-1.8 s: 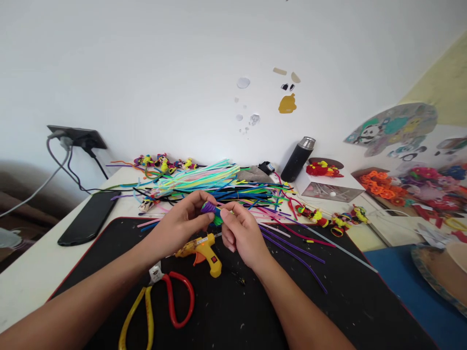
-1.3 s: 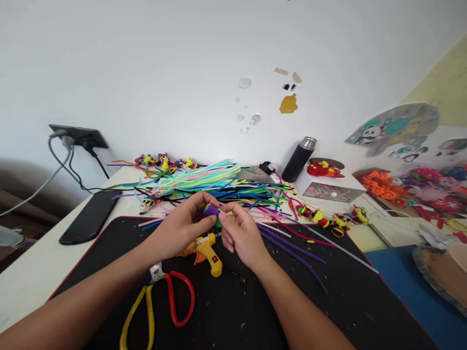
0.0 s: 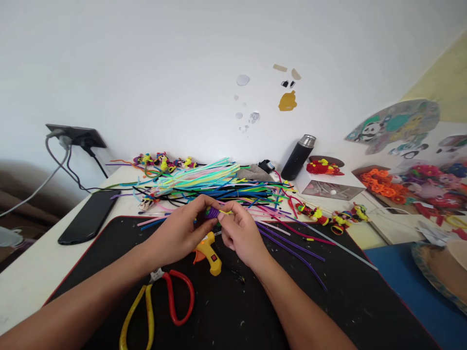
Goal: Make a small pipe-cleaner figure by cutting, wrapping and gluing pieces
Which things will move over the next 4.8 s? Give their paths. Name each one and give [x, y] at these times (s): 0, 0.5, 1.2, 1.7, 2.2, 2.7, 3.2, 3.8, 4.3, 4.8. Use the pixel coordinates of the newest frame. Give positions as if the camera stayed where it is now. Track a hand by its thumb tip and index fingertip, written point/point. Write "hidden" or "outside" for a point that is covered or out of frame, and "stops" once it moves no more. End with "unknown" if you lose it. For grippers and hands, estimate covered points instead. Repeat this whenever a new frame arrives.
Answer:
small purple, green and yellow pipe-cleaner figure: [212, 212] [218, 210] [218, 214] [217, 216] [217, 215] [216, 217] [217, 216] [223, 213] stops
left hand: [217, 218]/[220, 211] [219, 212]/[223, 204] [213, 205]/[222, 206] [213, 202]/[220, 208] [222, 221]/[222, 211] [218, 225]/[221, 212] [218, 223]/[223, 208] [209, 204]/[200, 210] [199, 185]/[182, 205] [210, 211]/[213, 200]
right hand: [215, 211]/[221, 215] [222, 208]/[225, 215] [222, 208]/[226, 217] [220, 210]/[225, 218] [220, 209]/[225, 218] [219, 211]/[225, 218] [219, 210]/[224, 217] [225, 206]/[230, 214] [223, 207]/[233, 219] [224, 207]/[233, 219]

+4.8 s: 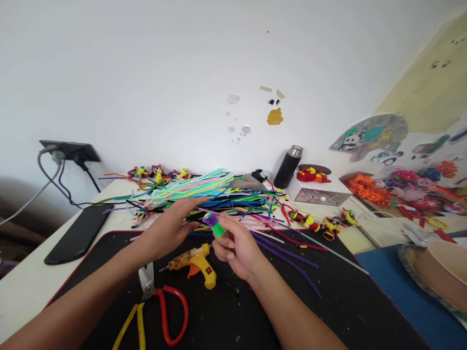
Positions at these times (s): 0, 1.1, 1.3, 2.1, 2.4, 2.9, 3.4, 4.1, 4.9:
small purple, green and yellow pipe-cleaner figure: [214, 224] [208, 222] [210, 221] [205, 216] [199, 210] [208, 221] stops
left hand: [204, 222]/[207, 211] [212, 227]/[214, 209] [216, 224]/[214, 207] [212, 216]/[205, 217] [203, 208]/[201, 209] [213, 220]/[209, 219] [214, 224]/[207, 214] [214, 223]/[214, 216] [212, 227]/[212, 217]
right hand: [217, 217]/[226, 229] [210, 220]/[217, 228] [212, 219]/[218, 226] [206, 222]/[209, 225] [214, 214]/[214, 221] [213, 215]/[214, 222] [219, 211]/[221, 221] [218, 211]/[220, 223] [217, 213]/[222, 226]

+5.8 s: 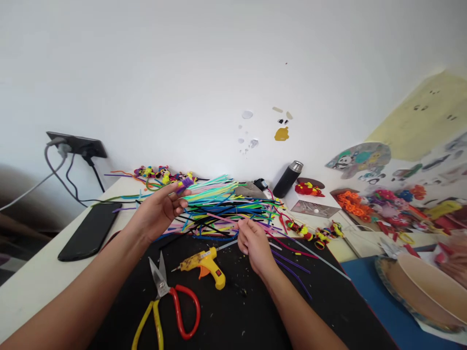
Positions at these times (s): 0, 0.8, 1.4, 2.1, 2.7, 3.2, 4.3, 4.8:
small purple, green and yellow pipe-cleaner figure: [185, 184] [192, 192] [203, 200] [217, 211] [225, 220] [238, 241] [224, 228] [225, 233]
long purple pipe cleaner: [287, 269] hidden hidden [253, 272] [257, 267] [247, 288] [223, 281] [231, 283]
left hand: [180, 186]/[182, 186] [191, 192]/[188, 194] [203, 199]/[200, 204] [216, 213]/[213, 214] [224, 223]/[222, 224] [234, 237]/[238, 246] [217, 225]/[221, 236] [222, 234]/[223, 240]
right hand: [238, 219]/[236, 230] [252, 234]/[253, 235] [258, 248]/[259, 249] [265, 271]/[269, 274] [261, 271]/[262, 273] [238, 252]/[240, 259] [223, 248]/[218, 261] [218, 251]/[220, 265]

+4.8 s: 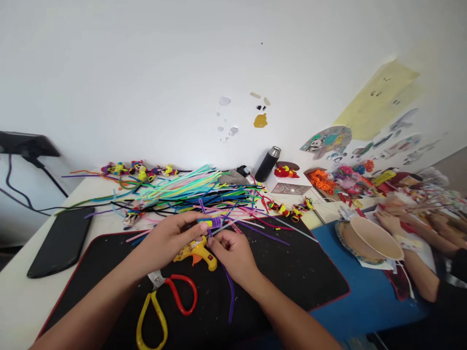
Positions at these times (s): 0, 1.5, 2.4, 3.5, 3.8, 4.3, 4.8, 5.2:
small purple, green and yellow pipe-cleaner figure: [213, 224] [212, 228] [193, 209] [197, 221] [198, 228] [201, 229] [202, 230] [200, 221]
long purple pipe cleaner: [223, 264] [212, 272] [193, 263] [191, 268] [192, 272] [193, 270] [194, 267] [194, 261]
yellow hot glue gun: [198, 251] [198, 251] [195, 250] [220, 211] [223, 209] [229, 207] [232, 203] [235, 205]
left hand: [210, 225]/[211, 230] [210, 230]/[208, 240] [187, 210]/[185, 225] [192, 221]/[199, 230] [192, 229]/[205, 227] [192, 228]/[205, 231] [197, 229]/[207, 235] [197, 222]/[199, 234]
right hand: [208, 240]/[212, 251] [199, 244]/[206, 254] [198, 258]/[209, 262] [209, 229]/[216, 228] [223, 214]/[222, 226] [221, 217]/[222, 226] [223, 214]/[222, 218] [227, 214]/[220, 222]

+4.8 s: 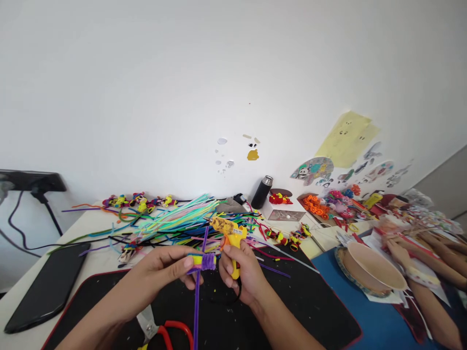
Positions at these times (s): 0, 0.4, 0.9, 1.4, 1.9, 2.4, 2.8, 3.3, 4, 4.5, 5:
small purple, green and yellow pipe-cleaner figure: [204, 262] [202, 252] [197, 245] [198, 246] [199, 247] stops
long purple pipe cleaner: [196, 301] [196, 296] [192, 290] [193, 292] stops
left hand: [200, 259]/[208, 267] [199, 253]/[200, 266] [196, 245]/[201, 250] [195, 246]/[200, 254] [196, 247]/[196, 260] [196, 248]/[197, 258] [196, 248]/[196, 260] [197, 247]/[203, 253] [198, 248]/[197, 261] stops
right hand: [223, 243]/[222, 249] [227, 244]/[220, 253] [218, 236]/[225, 257] [214, 235]/[222, 251] [215, 233]/[225, 249] [218, 237]/[226, 251] [218, 237]/[227, 251] [223, 237]/[223, 250] [227, 237]/[218, 249] [224, 234]/[233, 254] [221, 233]/[231, 252]

